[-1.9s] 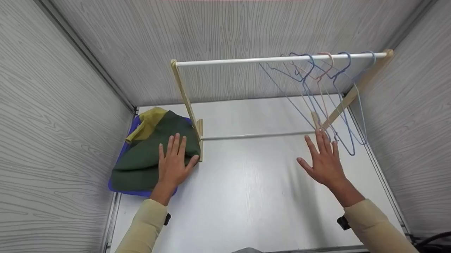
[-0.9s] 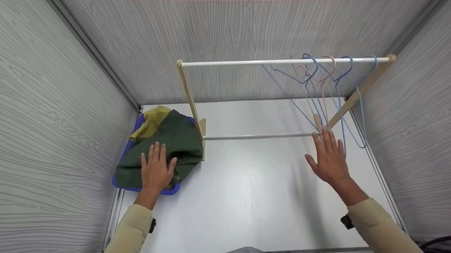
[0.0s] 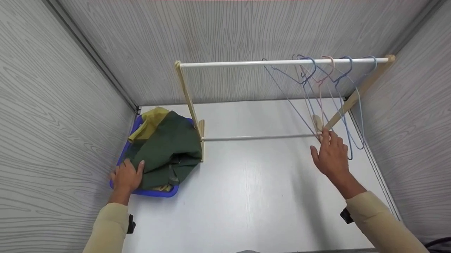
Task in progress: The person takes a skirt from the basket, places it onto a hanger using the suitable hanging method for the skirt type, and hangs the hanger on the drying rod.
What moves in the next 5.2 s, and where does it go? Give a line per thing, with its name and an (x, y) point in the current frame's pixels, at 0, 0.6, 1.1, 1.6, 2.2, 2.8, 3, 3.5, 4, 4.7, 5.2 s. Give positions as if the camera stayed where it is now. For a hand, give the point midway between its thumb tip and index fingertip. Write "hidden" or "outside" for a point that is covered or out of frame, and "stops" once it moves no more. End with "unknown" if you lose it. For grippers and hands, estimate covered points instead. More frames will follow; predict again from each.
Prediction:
dark green skirt: (166, 150) (165, 150) (164, 149) (167, 150) (172, 151) (173, 145) (175, 145) (180, 142) (184, 140) (191, 140) (193, 142)
left hand: (133, 158) (138, 165) (144, 169) (145, 170) (148, 169) (149, 169) (149, 167) (152, 160) (160, 155) (181, 151) (196, 151)
right hand: (315, 134) (313, 130) (310, 133) (311, 135) (315, 136) (313, 137) (314, 138) (314, 139) (314, 138) (313, 131) (302, 133)

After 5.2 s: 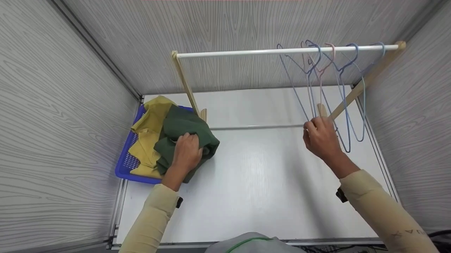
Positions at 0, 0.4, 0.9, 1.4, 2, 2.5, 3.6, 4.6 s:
dark green skirt: (185, 137) (195, 139) (233, 154) (254, 175) (254, 178) (251, 177) (250, 179) (250, 181)
left hand: (195, 141) (211, 144) (231, 149) (237, 160) (236, 173) (233, 181) (239, 195) (217, 160)
right hand: (303, 124) (292, 130) (255, 154) (262, 160) (263, 178) (263, 185) (263, 197) (272, 162)

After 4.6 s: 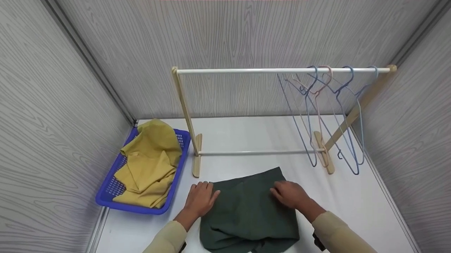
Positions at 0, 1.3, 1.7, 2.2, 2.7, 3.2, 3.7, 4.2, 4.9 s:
dark green skirt: (249, 211) (248, 210) (247, 211) (248, 212) (251, 213) (250, 215) (249, 216) (250, 219) (252, 220)
left hand: (212, 186) (215, 183) (217, 184) (224, 182) (236, 182) (225, 178) (238, 180) (237, 182) (227, 190)
right hand: (271, 188) (266, 177) (263, 180) (258, 179) (252, 171) (255, 177) (249, 180) (251, 181) (264, 182)

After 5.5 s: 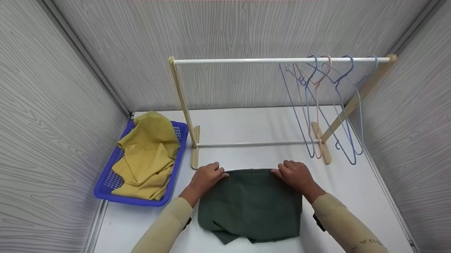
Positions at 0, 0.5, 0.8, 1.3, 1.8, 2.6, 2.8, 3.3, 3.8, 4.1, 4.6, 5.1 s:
dark green skirt: (250, 204) (251, 197) (253, 196) (255, 185) (253, 185) (256, 183) (256, 183) (259, 180) (260, 174) (258, 170) (251, 171) (245, 169)
left hand: (222, 171) (234, 161) (238, 158) (231, 146) (235, 150) (228, 154) (226, 155) (223, 156) (219, 155) (205, 147) (197, 147) (188, 130)
right hand: (274, 168) (258, 157) (242, 160) (246, 148) (247, 142) (253, 137) (254, 136) (263, 131) (271, 125) (280, 124) (285, 133) (290, 136)

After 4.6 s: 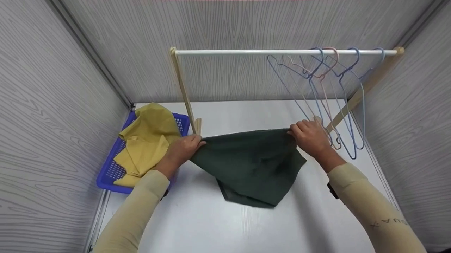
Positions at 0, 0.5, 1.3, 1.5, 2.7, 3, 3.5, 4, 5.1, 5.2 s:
dark green skirt: (252, 164) (245, 161) (249, 154) (250, 155) (252, 154) (252, 155) (252, 154) (250, 156) (246, 156) (246, 156)
left hand: (198, 139) (190, 122) (196, 113) (200, 114) (213, 156) (224, 171) (225, 177) (211, 201) (219, 177) (218, 177)
right hand: (287, 126) (292, 129) (297, 128) (297, 131) (291, 158) (292, 171) (291, 175) (291, 174) (272, 171) (272, 170)

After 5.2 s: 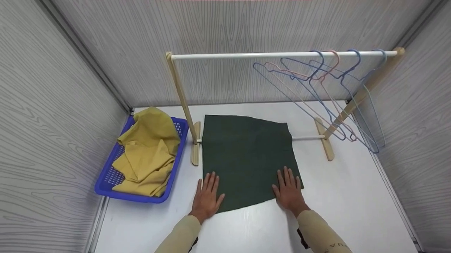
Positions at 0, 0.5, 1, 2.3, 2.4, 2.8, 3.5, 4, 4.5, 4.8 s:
blue wire hanger: (304, 96) (304, 96) (304, 96) (304, 96) (304, 96) (304, 96) (304, 96) (304, 96) (302, 97) (315, 97)
left hand: (218, 182) (218, 182) (214, 179) (216, 175) (214, 171) (190, 152) (176, 159) stops
right hand: (272, 174) (272, 174) (268, 172) (269, 172) (268, 170) (276, 158) (295, 127) (323, 105) (313, 113) (321, 112)

